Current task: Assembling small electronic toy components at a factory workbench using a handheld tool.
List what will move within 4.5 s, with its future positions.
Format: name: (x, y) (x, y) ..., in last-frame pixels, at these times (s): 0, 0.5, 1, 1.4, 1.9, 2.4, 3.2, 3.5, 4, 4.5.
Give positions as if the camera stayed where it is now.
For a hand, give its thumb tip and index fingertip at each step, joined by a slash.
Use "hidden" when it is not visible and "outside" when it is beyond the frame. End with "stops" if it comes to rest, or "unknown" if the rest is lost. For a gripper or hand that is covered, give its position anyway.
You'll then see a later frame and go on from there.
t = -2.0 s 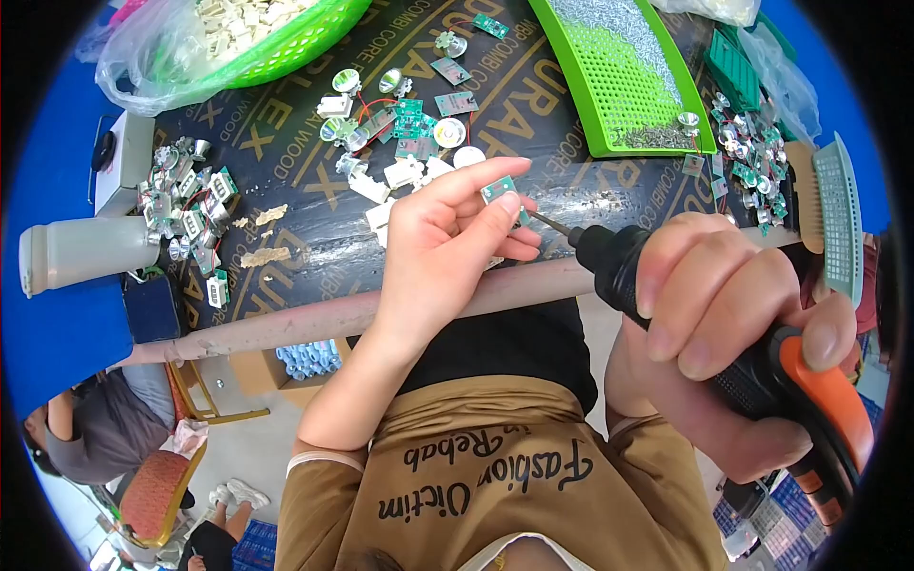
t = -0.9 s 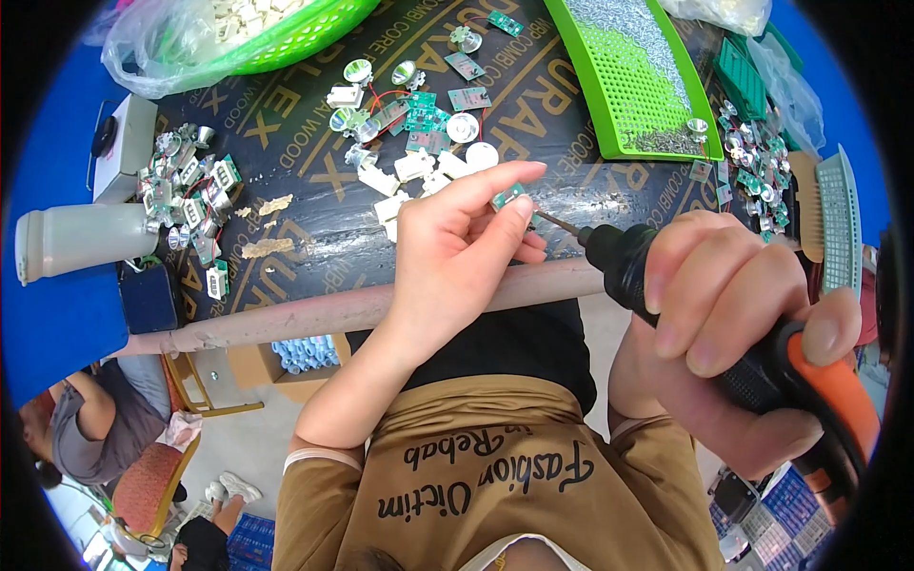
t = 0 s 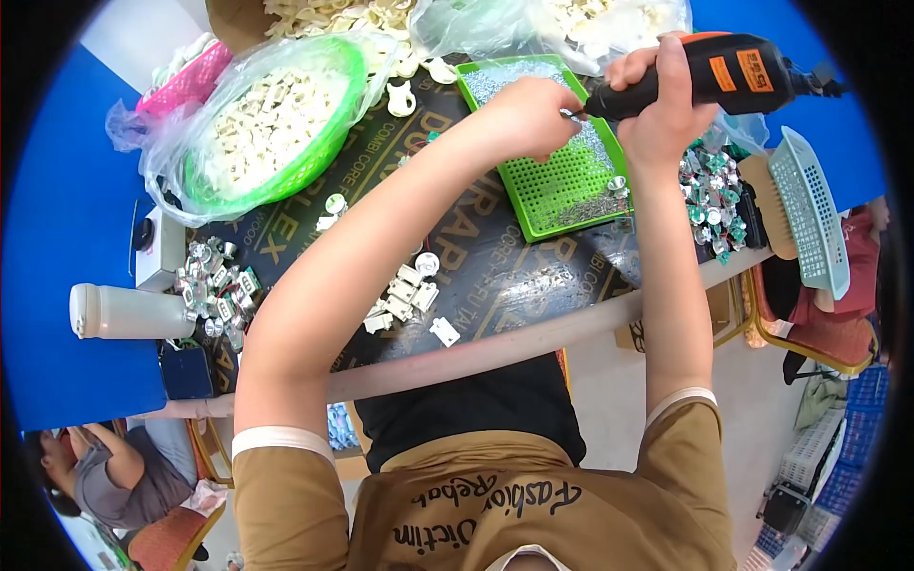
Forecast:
black and orange electric screwdriver: (693, 77) (780, 258) (713, 242) stops
green circuit board with wired LED reflector: (570, 116) (538, 162) (479, 247) (457, 311) (621, 218) (633, 274) (643, 358) (477, 377) (416, 351) (420, 344)
white plastic battery holder: hidden hidden (460, 236) (436, 313) (342, 352) (362, 343) (379, 359) (398, 356) (400, 344) (403, 339)
left hand: (586, 128)/(583, 123) (549, 90)/(552, 97) (472, 246)/(488, 203) (450, 328)/(453, 281) (332, 357)/(351, 331) (368, 351)/(363, 318) (390, 373)/(371, 339) (403, 376)/(386, 338) (403, 369)/(381, 307) (404, 364)/(381, 303)
right hand: (669, 46)/(668, 38) (797, 263)/(760, 201) (680, 375)/(716, 366) (472, 332)/(475, 310) (628, 237)/(626, 212) (635, 261)/(641, 256) (640, 372)/(631, 339) (484, 388)/(469, 354) (440, 359)/(419, 334) (446, 354)/(424, 328)

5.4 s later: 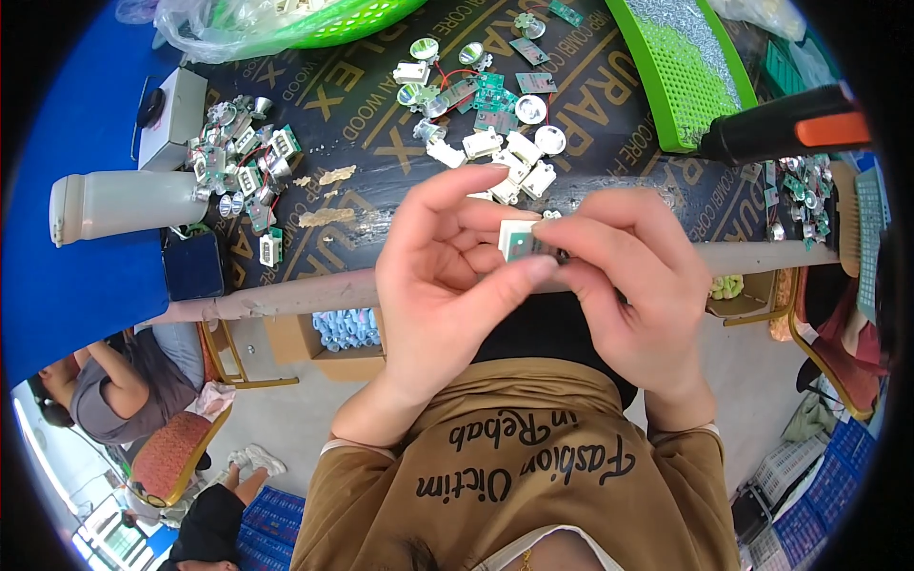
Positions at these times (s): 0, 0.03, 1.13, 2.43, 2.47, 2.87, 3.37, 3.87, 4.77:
green circuit board with wired LED reflector: (534, 247) (530, 248) (521, 323) (530, 325) (530, 326) (516, 319) (515, 270) (544, 251) (617, 217)
white plastic battery holder: (518, 236) (519, 235) (525, 304) (524, 303) (524, 303) (524, 300) (511, 267) (525, 254) hidden
left hand: (533, 265)/(489, 165) (533, 264)/(489, 168) (523, 332)/(425, 272) (503, 340)/(395, 271) (503, 338)/(396, 270) (518, 330)/(408, 262) (511, 295)/(500, 246) (525, 277)/(524, 239) (421, 198)/(414, 160)
right hand: (574, 263)/(562, 226) (571, 263)/(560, 227) (544, 337)/(544, 277) (536, 342)/(543, 274) (535, 342)/(543, 274) (540, 336)/(543, 274) (538, 291)/(543, 245) (561, 270)/(562, 233) (636, 240)/(636, 209)

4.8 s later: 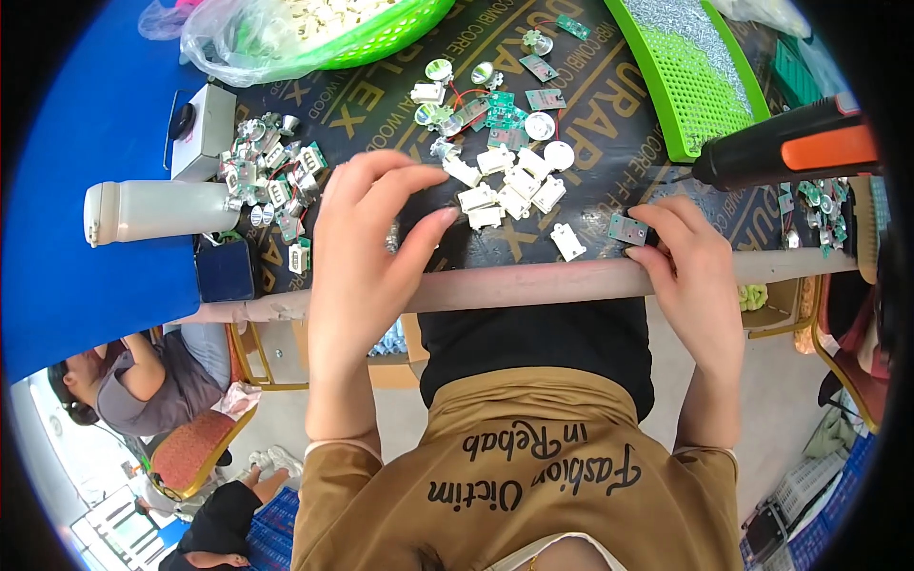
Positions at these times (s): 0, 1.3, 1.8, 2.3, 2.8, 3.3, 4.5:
green circuit board with wired LED reflector: (627, 228) (619, 239) (627, 233) (575, 253) (579, 258) (554, 255) (562, 309)
white plastic battery holder: (496, 160) (563, 213) (552, 232) (551, 245) (560, 249) (544, 243) (543, 293)
left hand: (437, 212)/(429, 177) (538, 193)/(576, 175) (539, 240)/(568, 210) (549, 269)/(547, 177) (559, 283)/(546, 192) (557, 269)/(515, 188) (539, 326)/(451, 266)
right hand: (646, 251)/(645, 220) (627, 259)/(637, 212) (622, 256)/(634, 212) (589, 268)/(592, 229) (597, 271)/(597, 238) (583, 264)/(578, 238) (571, 316)/(581, 275)

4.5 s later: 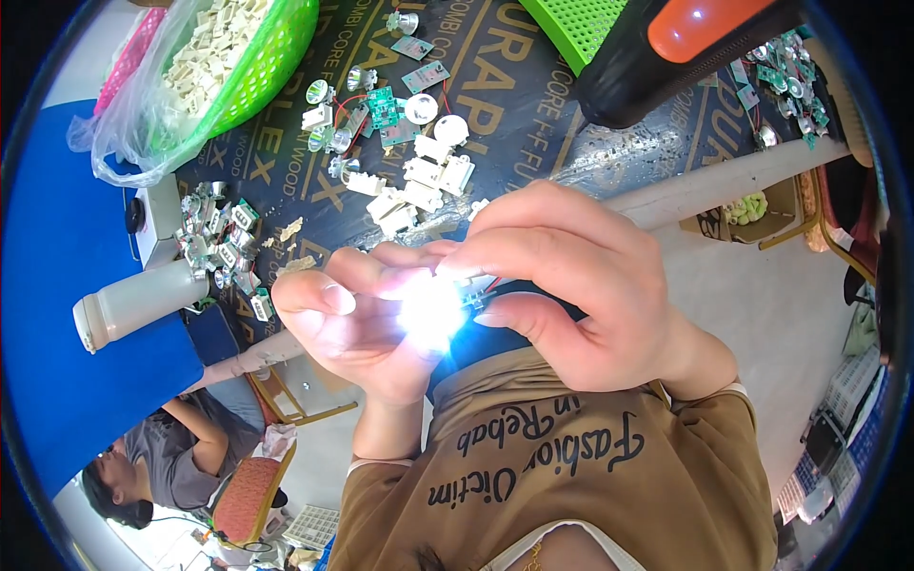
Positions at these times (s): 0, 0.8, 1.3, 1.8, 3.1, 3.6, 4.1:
green circuit board with wired LED reflector: (468, 303) (482, 249) (574, 293) hidden hidden hidden hidden
white plastic battery holder: (440, 291) (472, 253) (465, 212) (476, 211) (455, 245) (439, 242) (436, 230)
green circuit board with wired LED reflector: (426, 77) (426, 77) (426, 77) (426, 77) (445, 57) (448, 225) (460, 232)
left hand: (459, 323)/(333, 295) (489, 272)/(480, 230) (473, 223)/(444, 177) (481, 230)/(473, 186) (466, 262)/(453, 220) (459, 259)/(437, 209) (459, 262)/(407, 162)
right hand: (489, 305)/(470, 262) (521, 242)/(502, 222) (608, 259)/(584, 241) unknown

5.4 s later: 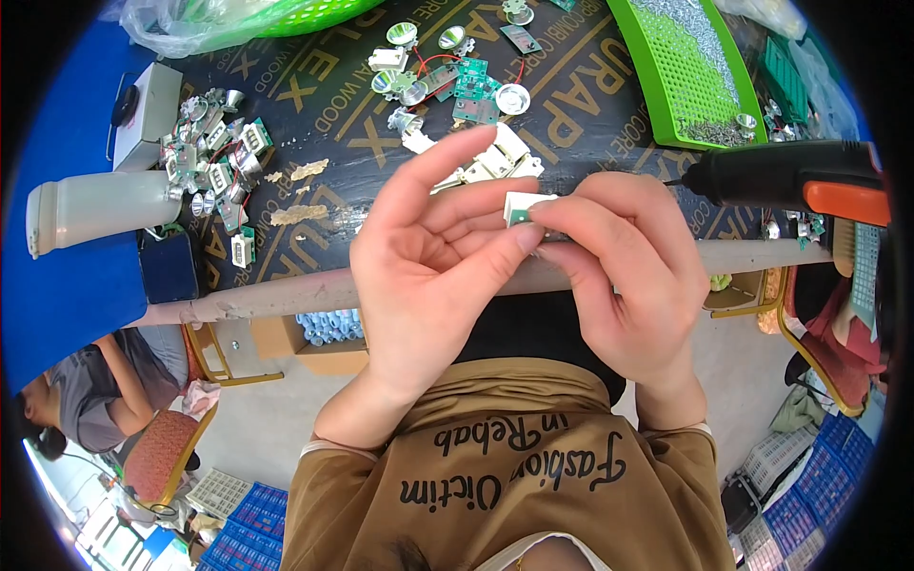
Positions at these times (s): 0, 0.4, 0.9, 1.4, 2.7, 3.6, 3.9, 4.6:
black and orange electric screwdriver: (788, 177) (788, 177) (788, 177) (788, 177) (807, 139) hidden hidden hidden
white plastic battery holder: (527, 207) (514, 220) (516, 235) (518, 223) (508, 200) (550, 191) stops
green circuit board with wired LED reflector: (537, 221) (531, 231) (531, 251) (532, 245) (521, 212) (561, 203) (558, 204) (566, 197)
left hand: (527, 233)/(467, 133) (521, 249)/(447, 168) (520, 270)/(435, 191) (517, 260)/(432, 183) (513, 216)/(458, 170) (553, 206)/(512, 165) stops
right hand: (558, 240)/(554, 208) (556, 261)/(555, 187) (557, 279)/(545, 203) (557, 270)/(545, 195) (805, 213)/(811, 105) unknown

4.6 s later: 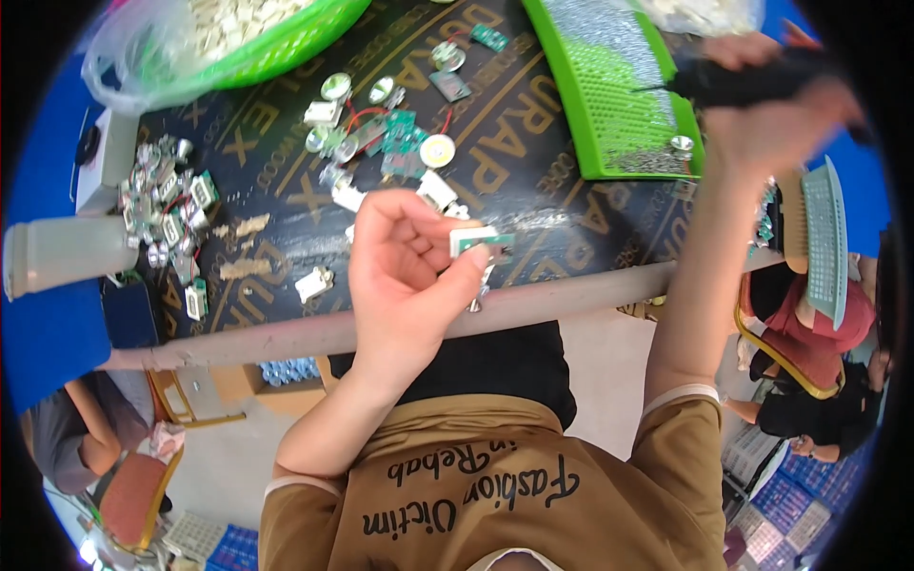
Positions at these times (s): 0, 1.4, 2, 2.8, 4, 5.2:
black and orange electric screwdriver: (757, 79) (663, 370) (710, 381) (809, 361) (783, 400) (706, 278)
green circuit board with wired LED reflector: (487, 246) (497, 253) (497, 250) (543, 232) hidden (513, 241)
left hand: (481, 254)/(437, 216) (497, 265)/(471, 224) (493, 269)/(494, 228) (538, 244)/(544, 224) (572, 292)/(587, 267) (499, 261)/(503, 229)
right hand: (831, 105)/(785, 58) (725, 533)/(762, 453) (767, 508)/(797, 421) unknown

